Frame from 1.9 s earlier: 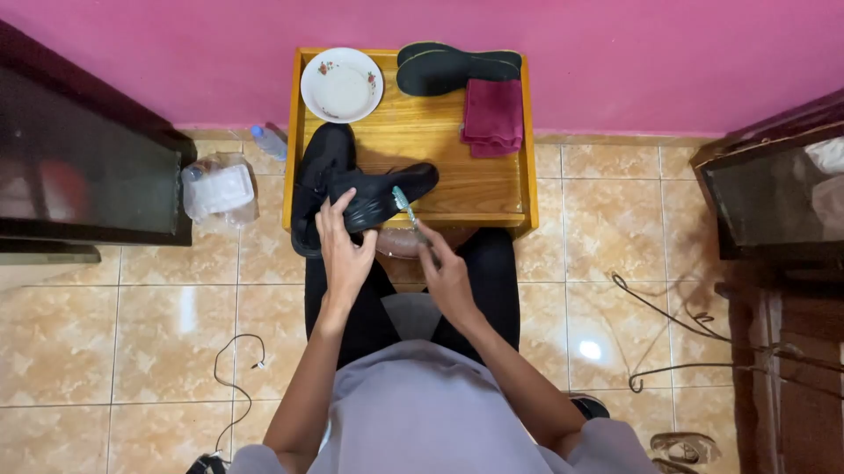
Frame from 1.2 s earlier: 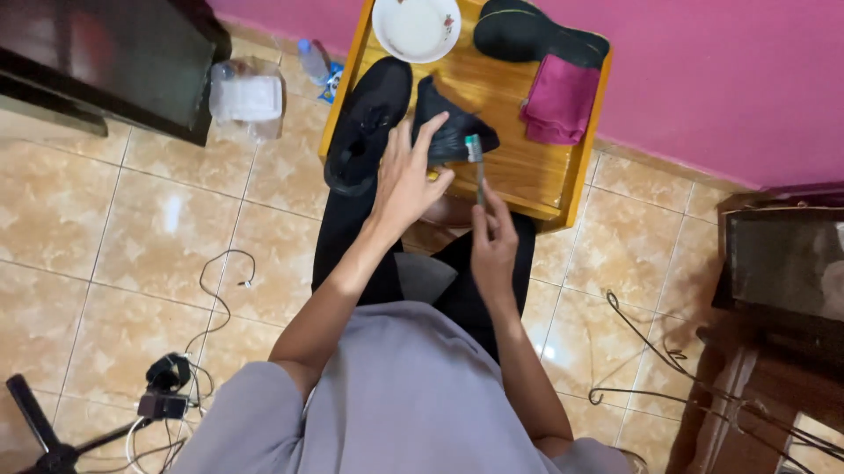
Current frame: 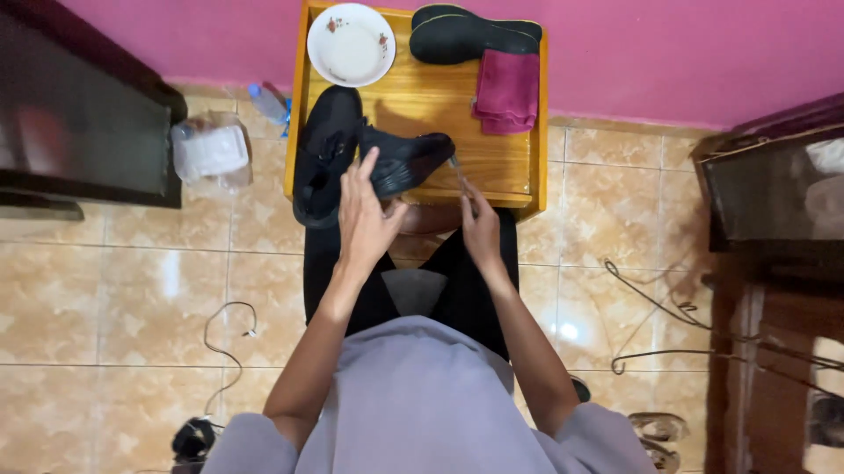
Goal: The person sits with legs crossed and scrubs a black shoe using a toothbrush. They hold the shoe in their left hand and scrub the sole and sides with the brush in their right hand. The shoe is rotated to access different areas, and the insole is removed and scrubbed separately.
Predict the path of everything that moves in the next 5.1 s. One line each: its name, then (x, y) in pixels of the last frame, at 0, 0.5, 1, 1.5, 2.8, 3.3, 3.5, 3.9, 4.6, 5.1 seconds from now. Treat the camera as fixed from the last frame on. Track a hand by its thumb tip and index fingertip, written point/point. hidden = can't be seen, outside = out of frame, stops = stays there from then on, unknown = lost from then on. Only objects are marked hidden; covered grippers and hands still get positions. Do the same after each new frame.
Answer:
black shoe: (400, 159) (387, 154) (394, 164) (382, 164) (406, 152) (423, 149) (425, 148) (426, 150) (390, 160) (399, 160)
toothbrush with teal bristles: (462, 182) (453, 158) (434, 182) (428, 186) (437, 192) (454, 189) (463, 186) (467, 183) (429, 198) (437, 188)
left hand: (397, 204)/(373, 147) (377, 191)/(362, 149) (380, 205)/(370, 166) (365, 203)/(355, 164) (403, 197)/(402, 149) (427, 198)/(429, 145) (429, 198)/(432, 143) (433, 199)/(434, 142) (374, 198)/(370, 152) (387, 195)/(384, 152)
right hand: (464, 197)/(465, 178) (454, 189)/(455, 161) (439, 210)/(434, 181) (434, 213)/(428, 186) (449, 229)/(443, 202) (460, 227)/(459, 197) (464, 220)/(464, 192) (469, 212)/(470, 184) (435, 227)/(433, 201) (439, 214)/(438, 188)

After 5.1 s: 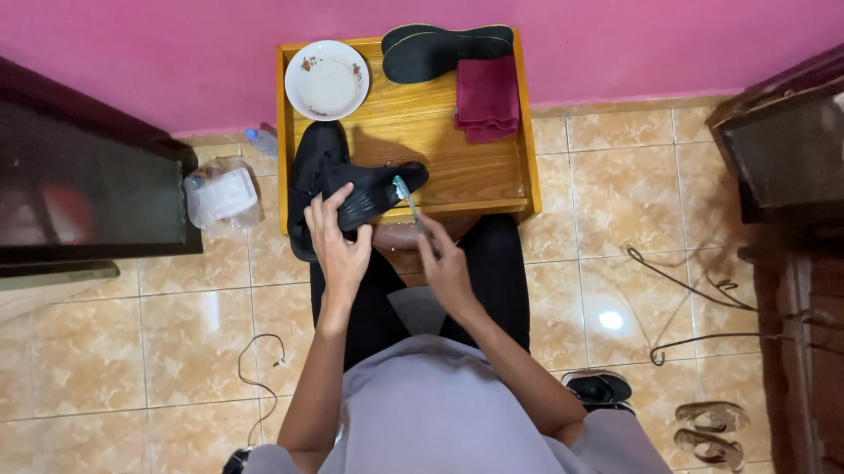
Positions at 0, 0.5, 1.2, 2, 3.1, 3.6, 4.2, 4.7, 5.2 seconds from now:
black shoe: (369, 191) (369, 192) (338, 196) (385, 178) (390, 161) (361, 188) (356, 187) stops
toothbrush with teal bristles: (414, 211) (420, 202) (422, 192) (440, 200) (447, 197) (420, 201) (429, 186) (397, 200) (413, 192)
left hand: (364, 225)/(352, 187) (362, 229)/(347, 189) (316, 230)/(298, 194) (395, 218)/(379, 166) (410, 208)/(395, 152) (363, 225)/(344, 178) (350, 222)/(326, 186) (355, 219)/(327, 182) (361, 225)/(331, 190)
right hand: (419, 236)/(415, 211) (423, 228)/(421, 205) (426, 211)/(422, 191) (448, 227)/(444, 205) (456, 228)/(452, 204) (427, 225)/(423, 200) (433, 214)/(429, 188) (406, 225)/(399, 197) (422, 213)/(413, 191)

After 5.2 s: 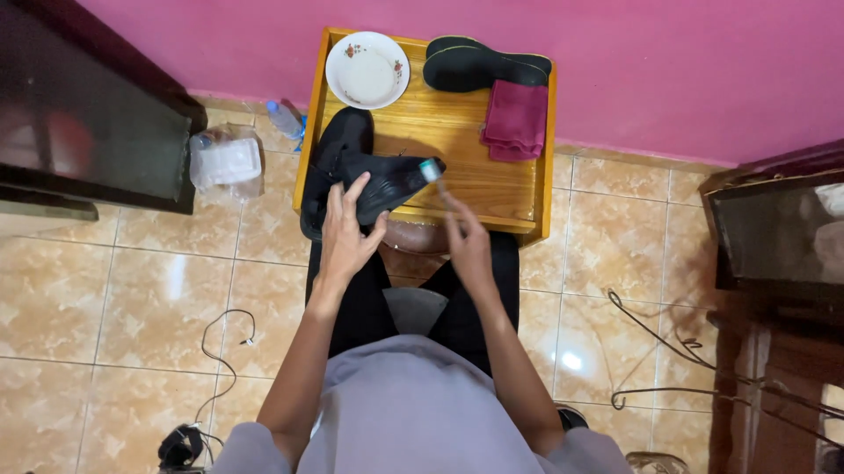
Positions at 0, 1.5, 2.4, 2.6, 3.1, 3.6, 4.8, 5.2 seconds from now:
black shoe: (386, 180) (421, 170) (387, 183) (383, 182) (391, 181) stops
toothbrush with teal bristles: (443, 192) (461, 209) (432, 201) (455, 193) (457, 192) (431, 210) (446, 206) (457, 200)
left hand: (385, 213)/(366, 173) (428, 211)/(427, 164) (373, 218)/(359, 174) (368, 216)/(353, 175) (380, 215)/(368, 172) stops
right hand: (448, 214)/(444, 191) (464, 240)/(464, 211) (433, 226)/(432, 200) (456, 213)/(457, 194) (456, 219)/(457, 194) (434, 242)/(431, 215) (444, 234)/(445, 209) (453, 221)/(454, 201)

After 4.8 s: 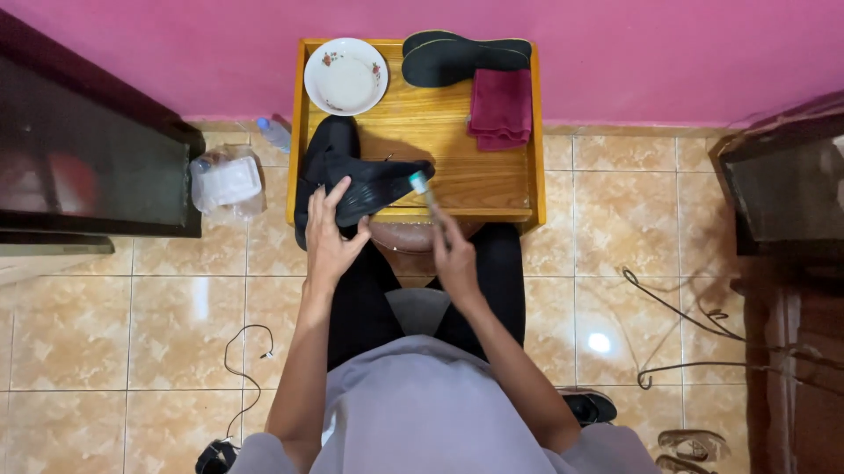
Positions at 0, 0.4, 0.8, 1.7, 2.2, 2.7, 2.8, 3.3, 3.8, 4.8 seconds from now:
black shoe: (372, 186) (376, 188) (374, 187) (392, 184) (418, 157) (436, 141) (429, 147) (373, 172) (350, 190) (354, 194)
toothbrush with teal bristles: (431, 204) (442, 196) (433, 196) (430, 210) (456, 197) (452, 185) (449, 184) (417, 194) (406, 204) (437, 190)
left hand: (365, 220)/(347, 179) (367, 222)/(350, 182) (370, 221)/(351, 182) (393, 223)/(381, 177) (430, 200)/(429, 146) (441, 186)/(442, 130) (436, 189)/(436, 135) (365, 207)/(352, 157) (333, 225)/(314, 184) (334, 227)/(314, 190)
right hand: (432, 232)/(430, 207) (441, 217)/(440, 198) (435, 217)/(434, 196) (434, 245)/(431, 220) (462, 232)/(461, 201) (460, 219)/(453, 190) (453, 218)/(450, 190) (424, 220)/(418, 193) (412, 233)/(407, 206) (442, 214)/(437, 189)

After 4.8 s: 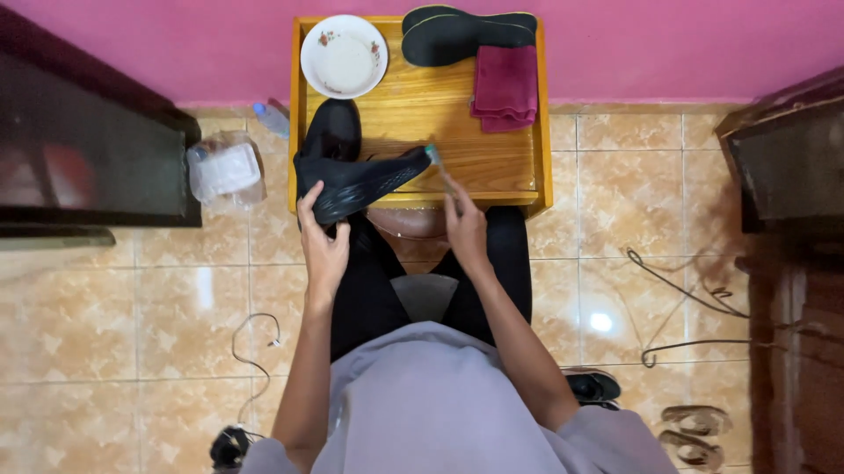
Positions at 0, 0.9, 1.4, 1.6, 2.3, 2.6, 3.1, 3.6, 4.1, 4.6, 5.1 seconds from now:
black shoe: (359, 182) (359, 181) (381, 185) (386, 180) (379, 186) (379, 187) (380, 184) (374, 181) (373, 183) (385, 182) (391, 180)
toothbrush with teal bristles: (443, 175) (441, 186) (472, 172) (410, 211) (435, 196) (448, 187) (420, 198) (395, 214) (440, 164) (440, 179) (425, 208)
left hand: (339, 216)/(317, 178) (338, 219)/(313, 181) (365, 215)/(342, 182) (365, 214)/(341, 181) (370, 224)/(346, 192) (371, 227)/(345, 197) (372, 221)/(343, 193) (364, 217)/(335, 193) (369, 216)/(337, 192) (377, 223)/(349, 193) (381, 223)/(355, 188)
right hand: (449, 200)/(443, 174) (443, 198)/(441, 185) (472, 197)/(473, 175) (424, 231)/(419, 203) (437, 217)/(433, 193) (451, 217)/(449, 191) (427, 224)/(419, 196) (406, 229)/(397, 204) (446, 191)/(441, 164) (445, 207)/(438, 180) (434, 234)/(424, 208)

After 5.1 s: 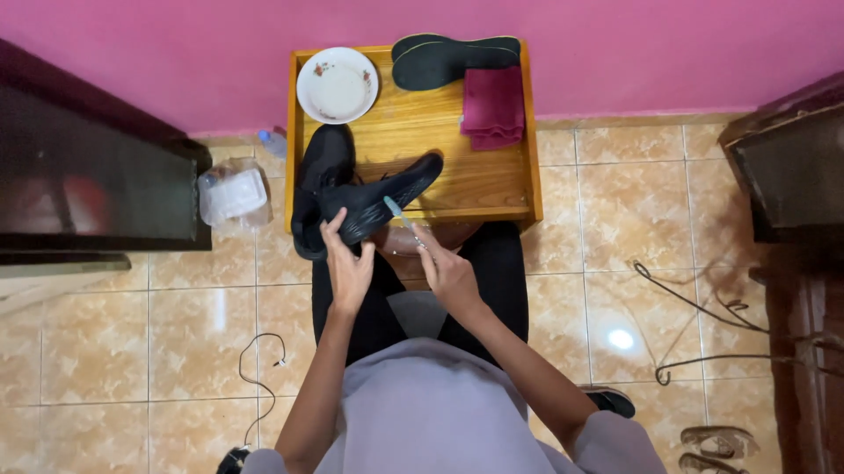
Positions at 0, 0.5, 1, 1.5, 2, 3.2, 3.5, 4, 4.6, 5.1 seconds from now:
black shoe: (376, 199) (376, 199) (380, 198) (353, 204) (380, 186) (365, 184) (356, 188) (337, 193) (328, 205) (340, 211)
toothbrush with teal bristles: (407, 225) (453, 175) (435, 205) (392, 229) (426, 204) (433, 210) (430, 220) (420, 206) (364, 229) (420, 213)
left hand: (368, 241)/(342, 208) (364, 239)/(339, 207) (370, 238)/(349, 204) (360, 241)/(347, 198) (402, 227)/(392, 180) (370, 224)/(357, 176) (354, 222)/(336, 176) (332, 227)/(307, 187) (324, 240)/(299, 204) (334, 248)/(315, 208)
right hand: (417, 250)/(407, 225) (455, 187)/(451, 174) (439, 229)/(438, 205) (402, 263)/(397, 236) (434, 237)/(430, 214) (437, 234)/(435, 215) (432, 232)/(431, 219) (423, 220)/(421, 206) (373, 260)/(370, 233) (423, 235)/(424, 215)

